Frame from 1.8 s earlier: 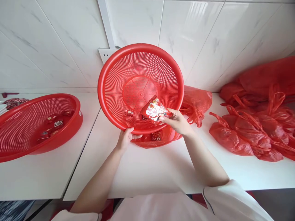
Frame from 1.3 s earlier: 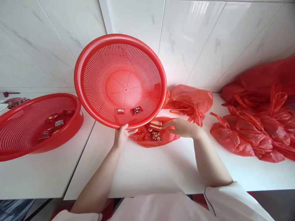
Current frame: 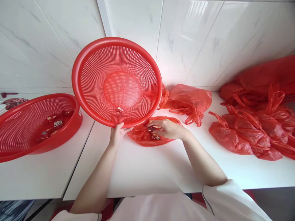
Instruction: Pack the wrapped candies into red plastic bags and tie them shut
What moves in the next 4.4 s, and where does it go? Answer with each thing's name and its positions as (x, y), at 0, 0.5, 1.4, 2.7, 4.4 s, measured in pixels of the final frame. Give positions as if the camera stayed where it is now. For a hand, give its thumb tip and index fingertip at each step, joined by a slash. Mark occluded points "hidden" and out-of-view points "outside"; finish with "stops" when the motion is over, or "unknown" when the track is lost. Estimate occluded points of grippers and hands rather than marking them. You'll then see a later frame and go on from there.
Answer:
red plastic colander basket: (118, 83) (159, 95) (123, 86) (179, 43) (32, 139)
red plastic colander basket: (39, 126) (39, 126) (39, 126) (23, 128) (117, 102)
small red and white candy: (119, 110) (143, 115) (153, 124) hidden hidden
left hand: (124, 122)/(121, 113) (147, 135)/(148, 126) (127, 122)/(126, 115) (85, 130)/(64, 127) (121, 124)/(114, 118)
right hand: (156, 131)/(148, 130) (150, 125)/(143, 118) (158, 123)/(152, 123) (190, 103)/(198, 94) (71, 145)/(76, 132)

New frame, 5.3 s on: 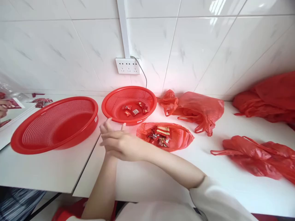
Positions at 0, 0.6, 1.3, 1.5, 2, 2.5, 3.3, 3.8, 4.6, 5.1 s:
red plastic bag: (165, 136) (163, 137) (180, 137) (182, 148) (164, 144) (162, 140) (160, 137) (172, 138) (172, 146) (232, 132)
left hand: (123, 124)/(121, 126) (143, 141)/(141, 143) (153, 115)/(151, 95) (179, 139)/(179, 119) (163, 114)/(168, 118) (159, 115)/(165, 116) (160, 121)/(158, 121) (150, 119)/(143, 122) (149, 123)/(146, 123) (144, 124)/(142, 124)
right hand: (110, 151)/(101, 147) (192, 133)/(193, 140) (209, 99)/(196, 95) (182, 124)/(175, 127) (172, 125)/(168, 116) (172, 135)/(170, 135) (173, 116)/(173, 117) (208, 97)/(195, 114) (177, 130)/(177, 122) (243, 132)/(233, 120)

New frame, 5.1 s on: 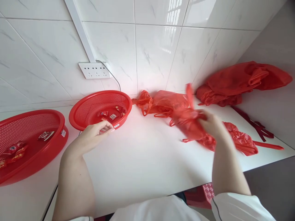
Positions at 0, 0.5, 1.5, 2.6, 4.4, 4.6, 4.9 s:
red plastic bag: (190, 123) (229, 121) stops
red plastic bag: hidden hidden hidden hidden (122, 115) (132, 116) (136, 127)
bundle of red plastic bags: (169, 103) (169, 103) hidden (174, 110) (177, 103) stops
left hand: (114, 132)/(113, 132) (116, 129)/(114, 132) (128, 134)/(126, 136) (133, 137)/(133, 138) (117, 112)/(122, 109) (136, 124)/(136, 115) (127, 129)/(125, 130)
right hand: (198, 121)/(191, 113) (217, 111)/(212, 111) unknown

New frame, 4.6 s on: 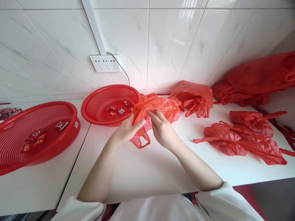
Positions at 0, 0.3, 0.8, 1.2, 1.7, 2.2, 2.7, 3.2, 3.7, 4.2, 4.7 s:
red plastic colander basket: (111, 105) (111, 105) (111, 105) (111, 105) (111, 105) (111, 105) (110, 103) (112, 88) (123, 91) (116, 91) (113, 90)
red plastic bag: (154, 112) (149, 124) (151, 131) (147, 136) (145, 134) (142, 139) stops
red candy packet: hidden hidden hidden hidden hidden hidden hidden (141, 113) (143, 121) (149, 114) hidden
left hand: (146, 120)/(145, 111) (135, 124)/(133, 125) (144, 138)/(146, 137) (134, 143)/(137, 138) (129, 139)/(138, 130) (120, 116)/(132, 126) (119, 127)/(119, 125) (126, 131)/(129, 123) (129, 132)/(133, 125) (126, 130)/(129, 125) (125, 130)/(128, 126)
right hand: (153, 122)/(144, 112) (161, 125)/(165, 121) (162, 134)/(159, 133) (159, 132)/(156, 133) unknown

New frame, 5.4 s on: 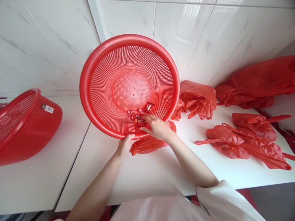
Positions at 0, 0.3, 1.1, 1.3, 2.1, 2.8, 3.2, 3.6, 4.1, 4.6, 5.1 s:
red plastic colander basket: (130, 88) (130, 88) (122, 85) (122, 85) (106, 81) (117, 83) (123, 84) (129, 85) (130, 86) (116, 85) (116, 85)
red candy with white patterned label: (141, 120) (145, 119) (149, 116) (150, 117) (152, 126) hidden hidden hidden hidden hidden hidden
red and white wrapped candies: (134, 115) (134, 115) (134, 115) (134, 115) (134, 115) (142, 121) (156, 109) (157, 110) (155, 112) (162, 108) hidden
left hand: (135, 133)/(138, 125) (134, 133)/(137, 124) (131, 131)/(132, 122) (131, 131)/(133, 123) (125, 128)/(129, 121) unknown
right hand: (142, 127)/(140, 119) (146, 121)/(143, 119) (152, 122)/(153, 121) (151, 124)/(156, 124) (162, 126)/(154, 133) (144, 125)/(139, 117) (160, 105)/(153, 105) (156, 110)/(152, 107) (152, 113)/(149, 111) (160, 108)/(156, 111) unknown

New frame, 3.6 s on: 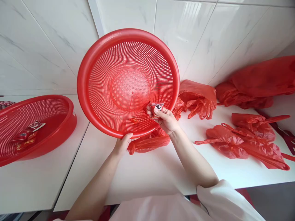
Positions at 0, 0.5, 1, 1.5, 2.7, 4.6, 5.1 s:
red plastic colander basket: (129, 84) (129, 85) (115, 84) (115, 84) (133, 84) (113, 81) (119, 82)
red and white wrapped candies: (156, 109) (154, 111) (161, 108) hidden hidden (148, 134) (148, 134)
small red and gold candy: (134, 121) (134, 121) (134, 121) (134, 121) (146, 119) (144, 128) hidden
dark red wrapped candy: (147, 106) (147, 106) (147, 106) (147, 106) (147, 106) (147, 106) (153, 114)
left hand: (133, 132)/(133, 123) (133, 132)/(134, 124) (127, 128)/(126, 120) (127, 128)/(126, 122) (134, 133)/(136, 127) (127, 128)/(126, 119) unknown
right hand: (155, 110)/(151, 106) (151, 113)/(148, 110) (160, 107)/(155, 111) unknown

